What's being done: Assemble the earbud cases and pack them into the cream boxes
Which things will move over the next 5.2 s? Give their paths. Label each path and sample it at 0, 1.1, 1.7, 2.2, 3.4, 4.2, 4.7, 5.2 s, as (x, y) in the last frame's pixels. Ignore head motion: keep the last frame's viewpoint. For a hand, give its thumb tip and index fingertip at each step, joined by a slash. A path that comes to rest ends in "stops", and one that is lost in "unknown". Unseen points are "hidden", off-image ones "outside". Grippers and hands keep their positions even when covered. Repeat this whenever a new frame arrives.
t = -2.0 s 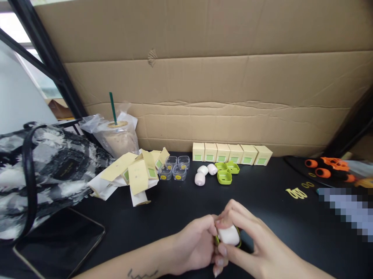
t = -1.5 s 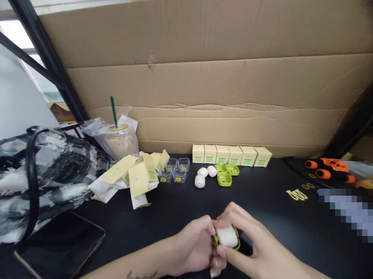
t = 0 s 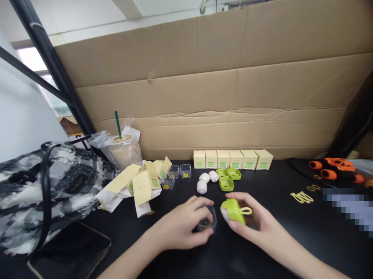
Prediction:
green plastic case lid: (233, 212) (230, 230) (231, 229) (229, 229) (239, 199) stops
clear plastic case base: (207, 219) (222, 244) (222, 241) (222, 243) (238, 210) stops
cream box with green label: (145, 185) (145, 185) (145, 185) (145, 185) (150, 180) (209, 181) (214, 197) (219, 204)
left hand: (211, 232)/(214, 229) (233, 262)/(221, 218) (231, 260)/(225, 222) (231, 260)/(221, 213) (156, 181)/(147, 173) (198, 181)/(197, 168) (209, 209)/(198, 180) (221, 236)/(214, 194)
right hand: (229, 220)/(226, 200) (236, 243)/(223, 220) (238, 244)/(223, 221) (234, 246)/(222, 222) (236, 208)/(231, 182) (236, 234)/(225, 206) (233, 229)/(223, 205) (236, 227)/(231, 213)

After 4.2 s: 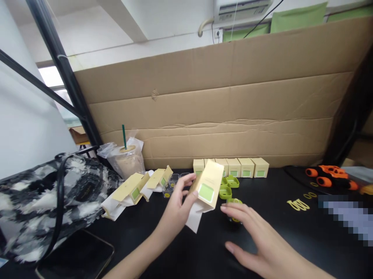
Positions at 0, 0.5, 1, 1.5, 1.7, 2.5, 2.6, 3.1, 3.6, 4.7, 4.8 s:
clear plastic case base: (234, 219) (234, 219) (234, 219) (234, 219) (234, 219) (234, 219) (234, 219) (234, 219) (234, 219) (229, 212) (229, 209)
cream box with green label: (207, 188) (212, 204) (216, 210) (212, 207) (214, 209) (217, 213) (218, 213) (220, 215) (217, 222) (236, 243) (237, 244)
left hand: (197, 189)/(196, 176) (207, 215)/(198, 188) (218, 240)/(212, 201) (215, 225)/(208, 198) (216, 230)/(211, 201) (220, 238)/(216, 208) (221, 238)/(216, 208) (223, 241)/(219, 213) (214, 225)/(208, 196) (232, 272)/(214, 233) (231, 271)/(213, 232)
right hand: (234, 240)/(221, 212) (231, 235)/(221, 211) (233, 233)/(228, 219) (227, 263)/(219, 245) (230, 249)/(218, 244) (233, 239)/(226, 230) (231, 238)/(226, 230) (231, 239)/(228, 241) (234, 255)/(226, 251) (235, 207)/(238, 207) (235, 200)/(237, 203)

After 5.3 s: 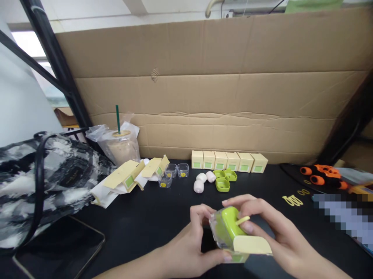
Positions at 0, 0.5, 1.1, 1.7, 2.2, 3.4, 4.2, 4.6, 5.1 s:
green plastic case lid: (233, 222) (233, 227) (228, 232) hidden hidden hidden hidden hidden hidden
cream box with green label: (239, 248) (237, 246) (233, 240) (231, 231) (228, 232) (228, 238) (238, 240) (249, 214) (280, 164)
left hand: (229, 261)/(212, 224) (229, 267)/(217, 225) (228, 266)/(222, 218) (223, 258)/(219, 238) (222, 254)/(212, 214) (221, 255)/(220, 222) (225, 257)/(213, 206) (215, 232)/(214, 208) (219, 241)/(222, 233)
right hand: (243, 223)/(239, 225) (240, 227)/(239, 232) (238, 225)/(233, 223) (237, 217)/(231, 203) (230, 211)/(225, 215) (224, 212)/(221, 218) (242, 257)/(223, 222) (254, 216)/(240, 189) (275, 159)/(271, 155)

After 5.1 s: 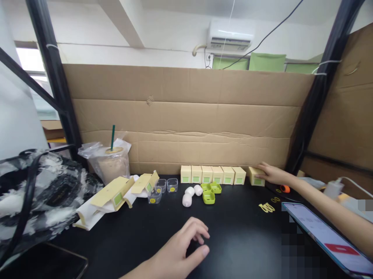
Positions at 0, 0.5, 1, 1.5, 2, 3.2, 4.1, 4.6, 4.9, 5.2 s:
cream box with green label: (256, 176) (249, 176) stops
green plastic case lid: (209, 198) (209, 198) (208, 196) (201, 224) (201, 224) (208, 236) (209, 236) (209, 236) (211, 242) (214, 238)
pale yellow loop strap: hidden hidden hidden hidden (267, 209) (209, 239) (212, 236) (210, 237) (212, 243) (203, 235)
left hand: (205, 249)/(209, 242) (206, 252)/(208, 257) (207, 246)/(204, 254) (199, 215)/(202, 217) (200, 218)/(203, 219) (206, 227)/(214, 241) (208, 241)/(214, 243) (211, 244)/(200, 245) (203, 247)/(200, 246) (206, 241)/(200, 241)
right hand: (253, 172)/(250, 168) (245, 171)/(243, 165) (212, 203)/(212, 204) (213, 235)/(204, 223) (253, 201)/(251, 199) (213, 236)/(214, 247) (211, 238)/(209, 239) (214, 254)/(204, 225) (217, 261)/(205, 232) (217, 253)/(208, 228)

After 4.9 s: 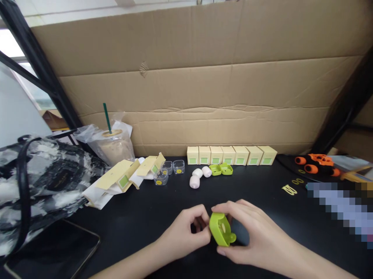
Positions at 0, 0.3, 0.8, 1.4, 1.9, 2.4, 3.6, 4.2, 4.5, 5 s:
green plastic case lid: (221, 229) (225, 227) (225, 231) (219, 220) (213, 222) (213, 225) (206, 229) (208, 233) (206, 235) (208, 236)
pale yellow loop strap: (222, 228) (212, 219) (213, 219) (217, 219) (211, 222) (211, 225) hidden hidden hidden hidden
white earbud case: (195, 182) (195, 182) (195, 182) (195, 182) (195, 182) (196, 181) (217, 226) (215, 229) (215, 231) (217, 231)
left hand: (212, 231)/(209, 230) (215, 225)/(208, 225) (217, 225)/(208, 224) (209, 205)/(219, 211) (205, 209)/(222, 232) (206, 215)/(222, 231) (207, 218)/(225, 227) (207, 223)/(224, 224) (207, 224)/(219, 228) (210, 223)/(216, 231)
right hand: (228, 245)/(214, 217) (228, 238)/(217, 214) (228, 241)/(221, 216) (229, 234)/(214, 207) (203, 186)/(189, 182) (195, 191)/(194, 180) (214, 233)/(204, 213) (215, 233)/(201, 221) (217, 236)/(201, 224) (216, 237)/(204, 229)

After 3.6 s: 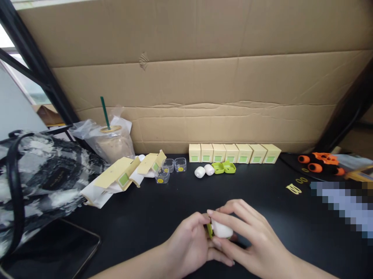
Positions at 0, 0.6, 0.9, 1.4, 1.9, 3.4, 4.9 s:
green plastic case lid: (210, 230) (212, 234) (210, 237) (212, 238) (214, 236) (234, 201) (223, 217)
white earbud case: (222, 228) (219, 230) (220, 233) (222, 233) (215, 227) (227, 195) hidden
clear plastic case base: (162, 177) (162, 177) (162, 177) (162, 177) (162, 177) (207, 209) (217, 228)
left hand: (211, 219)/(230, 228) (211, 224)/(228, 224) (211, 226)/(223, 229) (215, 224)/(221, 232) (214, 219)/(224, 233) (212, 220)/(216, 218) (226, 242)/(215, 199)
right hand: (219, 234)/(208, 214) (220, 234)/(205, 223) (221, 237)/(205, 225) (220, 238)/(208, 230) (219, 244)/(209, 213) (225, 205)/(225, 188) (225, 229)/(211, 204)

